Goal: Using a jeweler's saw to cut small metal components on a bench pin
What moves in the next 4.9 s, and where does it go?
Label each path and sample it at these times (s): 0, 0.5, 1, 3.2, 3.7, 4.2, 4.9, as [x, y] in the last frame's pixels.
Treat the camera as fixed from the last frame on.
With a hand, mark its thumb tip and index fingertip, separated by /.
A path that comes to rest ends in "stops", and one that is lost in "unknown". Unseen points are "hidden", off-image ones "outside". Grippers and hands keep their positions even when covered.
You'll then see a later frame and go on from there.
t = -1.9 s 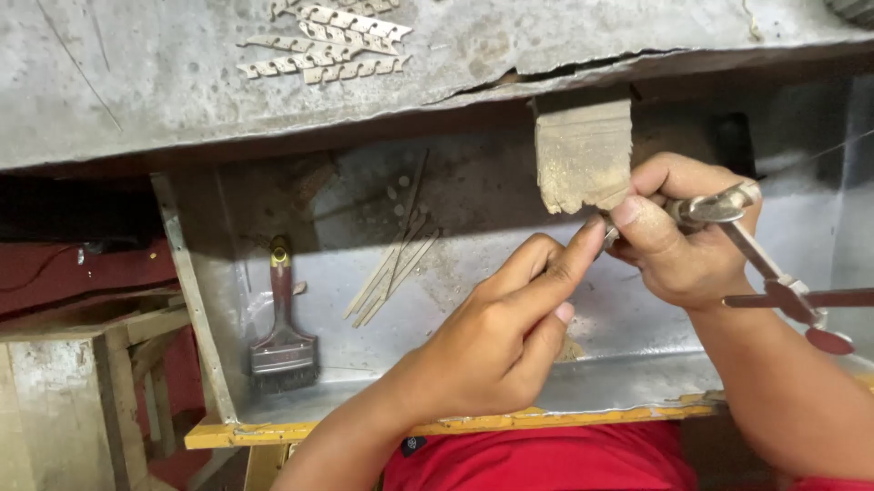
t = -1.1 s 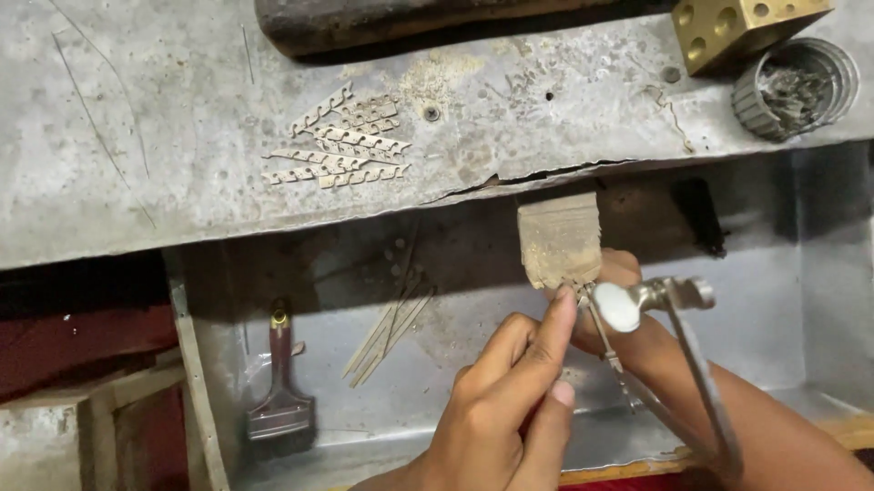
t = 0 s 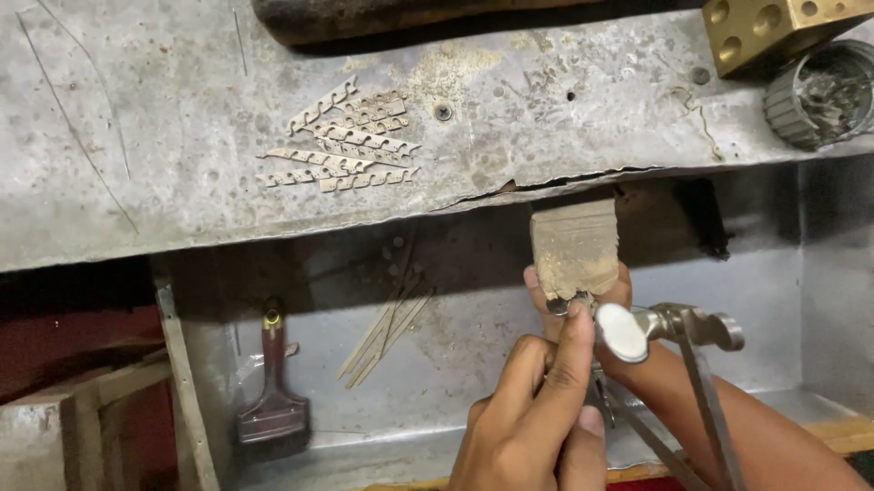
jeweler's saw: [690, 357] [726, 363] [751, 368] [736, 384] [747, 376] [731, 371] [763, 374]
left hand: [575, 413]/[586, 300] [575, 413]/[586, 300] [565, 413]/[585, 305] [559, 408]/[580, 307] [552, 404]/[584, 310] [552, 410]/[579, 313] [545, 404]/[577, 308]
right hand: [593, 256]/[580, 258] [606, 254]/[593, 259] [545, 278]/[560, 249] [586, 267]/[568, 249] [549, 278]/[572, 264] [548, 298]/[541, 279] [532, 264]/[559, 254]

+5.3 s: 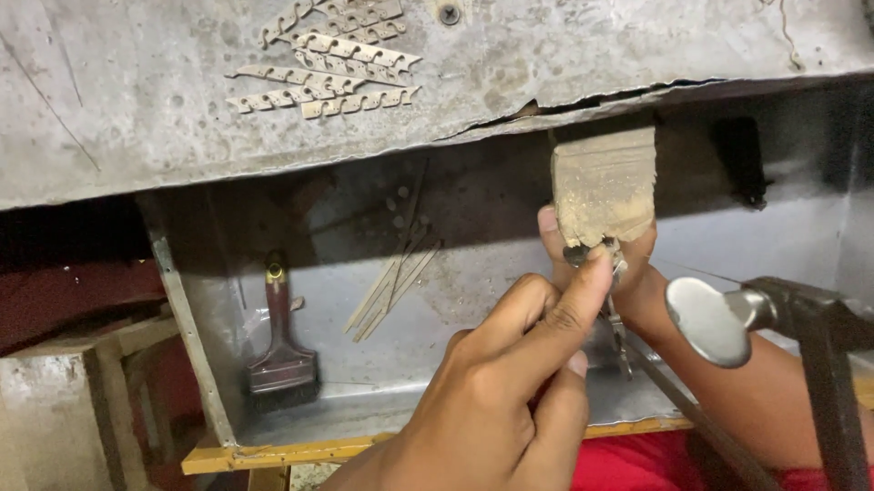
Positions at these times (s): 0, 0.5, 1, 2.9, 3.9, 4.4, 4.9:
jeweler's saw: [799, 334] [797, 331] [779, 331] [749, 342] [741, 354] [750, 297] [759, 295]
small silver ring workpiece: [593, 251] [591, 251] [590, 249] [590, 243] [568, 250] [541, 242] [539, 243]
left hand: [562, 360]/[608, 256] [564, 359]/[608, 255] [553, 354]/[606, 258] [554, 351]/[609, 250] [520, 359]/[588, 260] [502, 363]/[552, 252] [511, 350]/[547, 250]
right hand: [542, 213]/[588, 210] [541, 213]/[586, 193] [576, 225]/[545, 220] [531, 217]/[572, 224] [516, 223]/[562, 241] [535, 206]/[563, 234] [543, 215]/[576, 230]

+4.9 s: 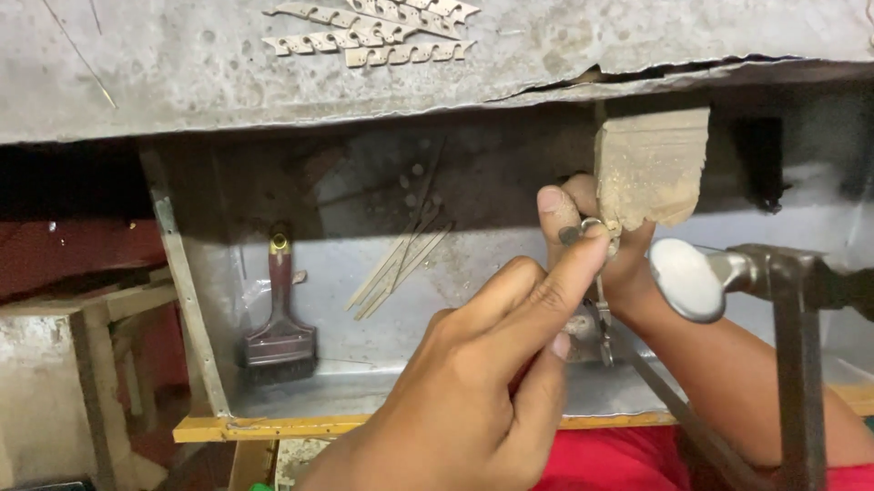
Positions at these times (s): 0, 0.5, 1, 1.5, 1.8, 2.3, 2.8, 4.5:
jeweler's saw: [789, 300] [754, 304] [746, 309] [733, 331] [746, 330] [670, 294] [737, 303] [810, 332]
small silver ring workpiece: [590, 229] [568, 221] [572, 215] [576, 220] [582, 221] [574, 221] [575, 226] [587, 229]
left hand: [550, 338]/[599, 237] [509, 330]/[600, 237] [500, 327]/[597, 235] [499, 331]/[595, 242] [501, 331]/[601, 239] [498, 329]/[595, 240] [533, 339]/[598, 240] [548, 348]/[609, 246]
right hand: [569, 205]/[602, 223] [532, 200]/[569, 246] [540, 196]/[555, 237] [546, 195]/[580, 207] [541, 205]/[546, 205] [536, 203]/[548, 216] [561, 193]/[571, 219] [593, 197]/[595, 223]

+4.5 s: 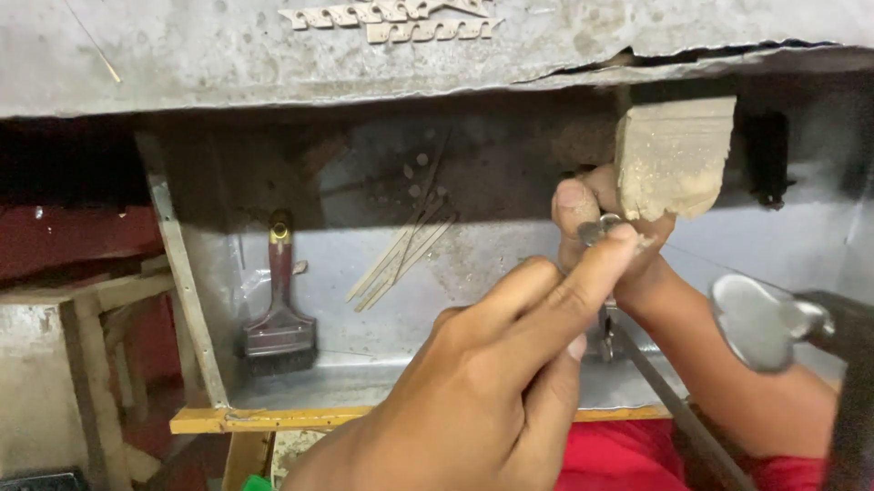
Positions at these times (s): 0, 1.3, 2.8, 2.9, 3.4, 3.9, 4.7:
jeweler's saw: [813, 334] [821, 307] [794, 344] [711, 295] [804, 346] [717, 314] [683, 286]
small silver ring workpiece: [609, 225] [597, 222] [612, 213] [592, 219] [620, 211] [611, 217] [602, 220]
left hand: [566, 344]/[631, 242] [564, 323]/[619, 222] [548, 340]/[623, 229] [549, 333]/[622, 224] [541, 333]/[626, 225] [540, 331]/[628, 226] [538, 326]/[626, 227]
right hand: [598, 197]/[600, 223] [579, 188]/[616, 222] [564, 177]/[600, 226] [550, 190]/[565, 237] [560, 190]/[590, 212] [554, 194]/[573, 213] [548, 196]/[619, 219]

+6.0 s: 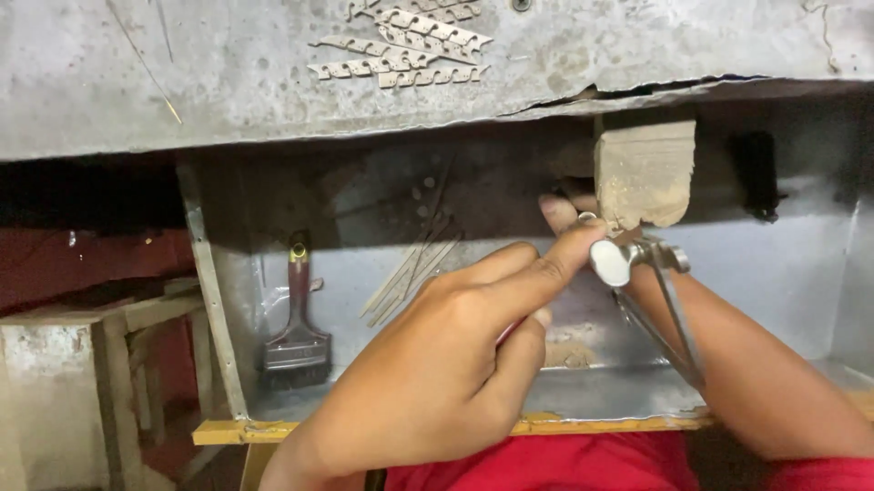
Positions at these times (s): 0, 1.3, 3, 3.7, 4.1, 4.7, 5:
jeweler's saw: [662, 284] [778, 292] [740, 274] [828, 297] [775, 280] [700, 264] [698, 262]
red-handled pliers: hidden [580, 266] [599, 254] [599, 250] [598, 253] stops
left hand: [528, 319]/[601, 226] [558, 329]/[574, 230] [568, 327]/[588, 238] [566, 317]/[592, 229] stops
right hand: [553, 211]/[562, 204] [608, 210]/[607, 250] [567, 211]/[595, 236] [637, 189]/[618, 210] [567, 203]/[604, 230] [543, 206]/[589, 238] [541, 206]/[588, 242]

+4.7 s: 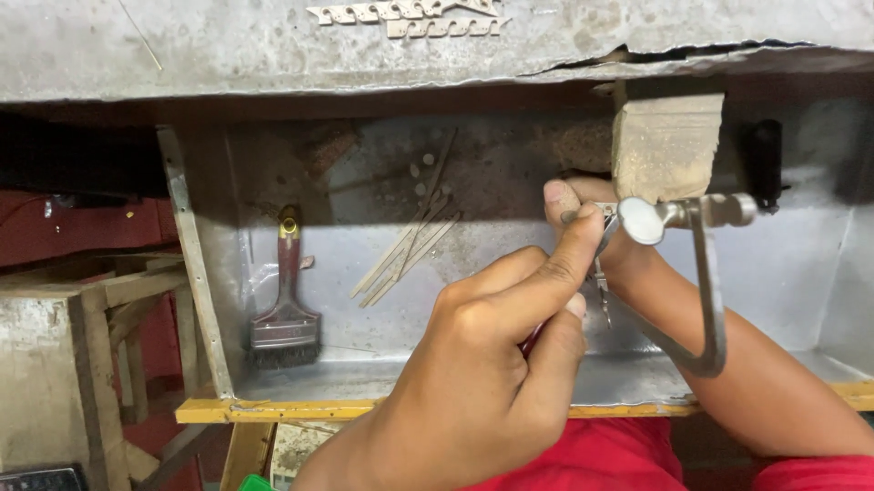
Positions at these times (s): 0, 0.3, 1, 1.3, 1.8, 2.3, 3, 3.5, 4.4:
jeweler's saw: [702, 252] [700, 250] [720, 260] [783, 288] [803, 300] [797, 292] [784, 290] [794, 298] [720, 273]
small silver ring workpiece: [601, 210] [599, 205] [601, 203] [609, 201] stops
left hand: [566, 306]/[604, 215] [566, 301]/[603, 210] [554, 296]/[596, 207] [553, 294]/[601, 208] [553, 292]/[606, 204] [555, 294]/[608, 204] [548, 283]/[608, 198] [545, 279]/[609, 197] [557, 297]/[608, 204]
right hand: [544, 189]/[590, 223] [543, 188]/[588, 227] [546, 192]/[581, 235] [567, 204]/[602, 212] [566, 199]/[611, 213] [559, 191]/[616, 211] [550, 198]/[605, 216] [540, 201]/[593, 224] [547, 196]/[587, 238]

